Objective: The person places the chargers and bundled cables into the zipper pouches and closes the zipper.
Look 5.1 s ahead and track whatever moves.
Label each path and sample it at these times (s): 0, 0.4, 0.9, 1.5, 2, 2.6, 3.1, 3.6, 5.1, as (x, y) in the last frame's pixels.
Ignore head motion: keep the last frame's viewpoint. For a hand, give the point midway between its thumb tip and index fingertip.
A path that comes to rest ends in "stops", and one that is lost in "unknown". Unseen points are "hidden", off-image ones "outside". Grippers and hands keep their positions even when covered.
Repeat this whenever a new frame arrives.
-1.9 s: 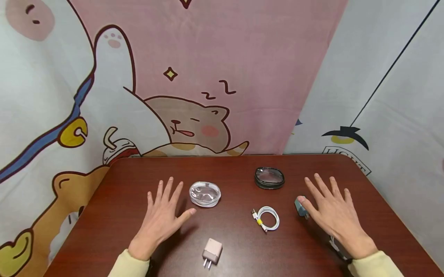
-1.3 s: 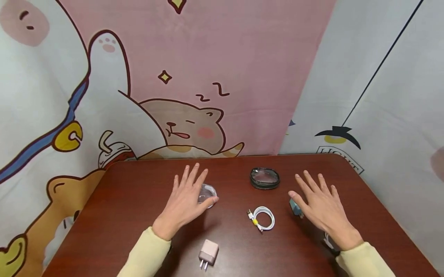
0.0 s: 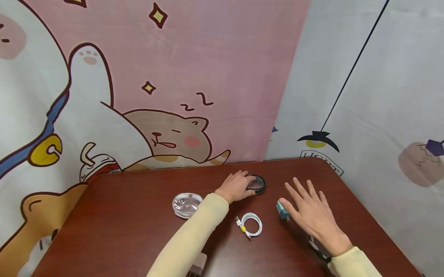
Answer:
black zipper pouch with clear lid: (254, 185) (248, 189) (234, 195) (226, 206) (222, 214) (223, 222) (225, 226) (221, 222) (221, 218)
left hand: (260, 186) (255, 186) (238, 186) (226, 197) (221, 205) (221, 206) (220, 212) (218, 210) (216, 209)

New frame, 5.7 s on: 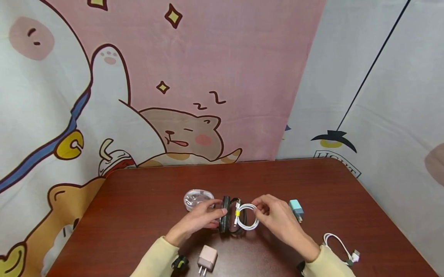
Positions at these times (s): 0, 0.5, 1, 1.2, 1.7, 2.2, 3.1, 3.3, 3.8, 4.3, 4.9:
coiled white cable with yellow tie: (247, 216) (244, 218) (243, 217) (242, 218) (238, 219) stops
light blue charger: (296, 209) (296, 209) (296, 209) (296, 209) (296, 209) (296, 209) (296, 209) (295, 209) (295, 209) (284, 206) (267, 207)
right hand: (259, 210) (255, 209) (254, 208) (252, 208) (249, 217) (253, 219) (293, 204) (293, 207) (295, 208) (287, 204) (271, 205)

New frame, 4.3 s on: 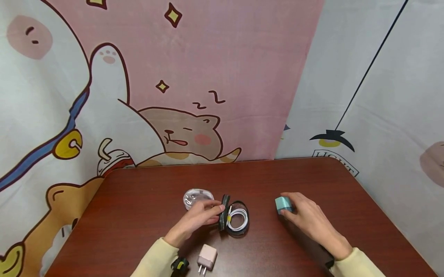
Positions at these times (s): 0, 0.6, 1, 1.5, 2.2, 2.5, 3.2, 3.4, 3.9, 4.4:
light blue charger: (283, 205) (267, 206) (250, 210) (242, 214) (240, 218) (240, 218) (240, 218) (240, 218) (242, 217) (245, 216)
left hand: (228, 206) (227, 207) (230, 207) (230, 207) (229, 207) (230, 207) (233, 208) (239, 212) (250, 227) (243, 225)
right hand: (286, 203) (271, 204) (255, 210) (247, 214) (247, 222) (251, 216) (264, 215) (267, 211) stops

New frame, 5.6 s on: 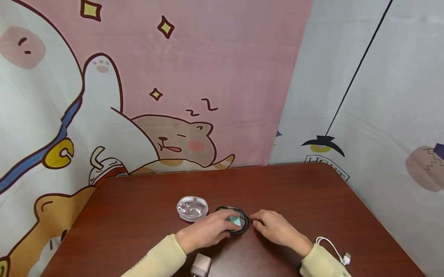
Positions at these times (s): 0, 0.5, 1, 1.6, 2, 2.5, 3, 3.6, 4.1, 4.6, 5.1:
left hand: (240, 233) (234, 227) (233, 228) (234, 227) (239, 226) (234, 217) (227, 208) (233, 210) (232, 212) (229, 214) (223, 223)
right hand: (256, 222) (253, 221) (243, 209) (243, 215) (247, 211) (246, 211) (248, 210) (246, 219) stops

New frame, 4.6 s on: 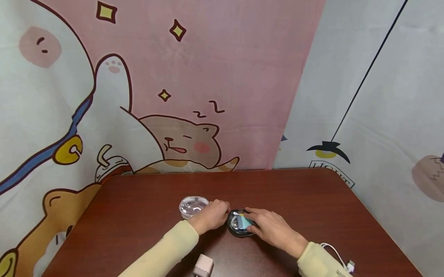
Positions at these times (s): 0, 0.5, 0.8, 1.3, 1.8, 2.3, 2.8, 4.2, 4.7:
light blue charger: (245, 222) (243, 223) (243, 223) (242, 224) (241, 224) (241, 223) (241, 219) (237, 215) (237, 215)
left hand: (233, 215) (226, 225) (224, 229) (224, 237) (231, 245) (231, 230) (237, 226) (242, 225) (242, 225)
right hand: (251, 223) (251, 223) (250, 223) (249, 224) (249, 223) (249, 221) (251, 212) (249, 235) (254, 233)

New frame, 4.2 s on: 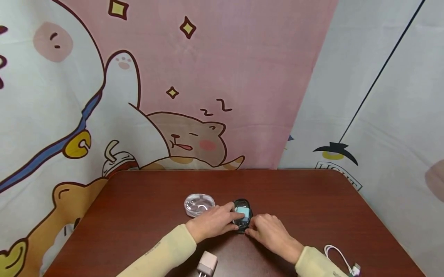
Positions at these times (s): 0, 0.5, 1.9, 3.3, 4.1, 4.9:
light blue charger: (242, 214) (242, 214) (243, 214) (243, 219) (242, 222) (245, 225)
left hand: (246, 224) (247, 224) (245, 228) (253, 223) (252, 226) (256, 228)
right hand: (254, 234) (259, 233) (263, 221) stops

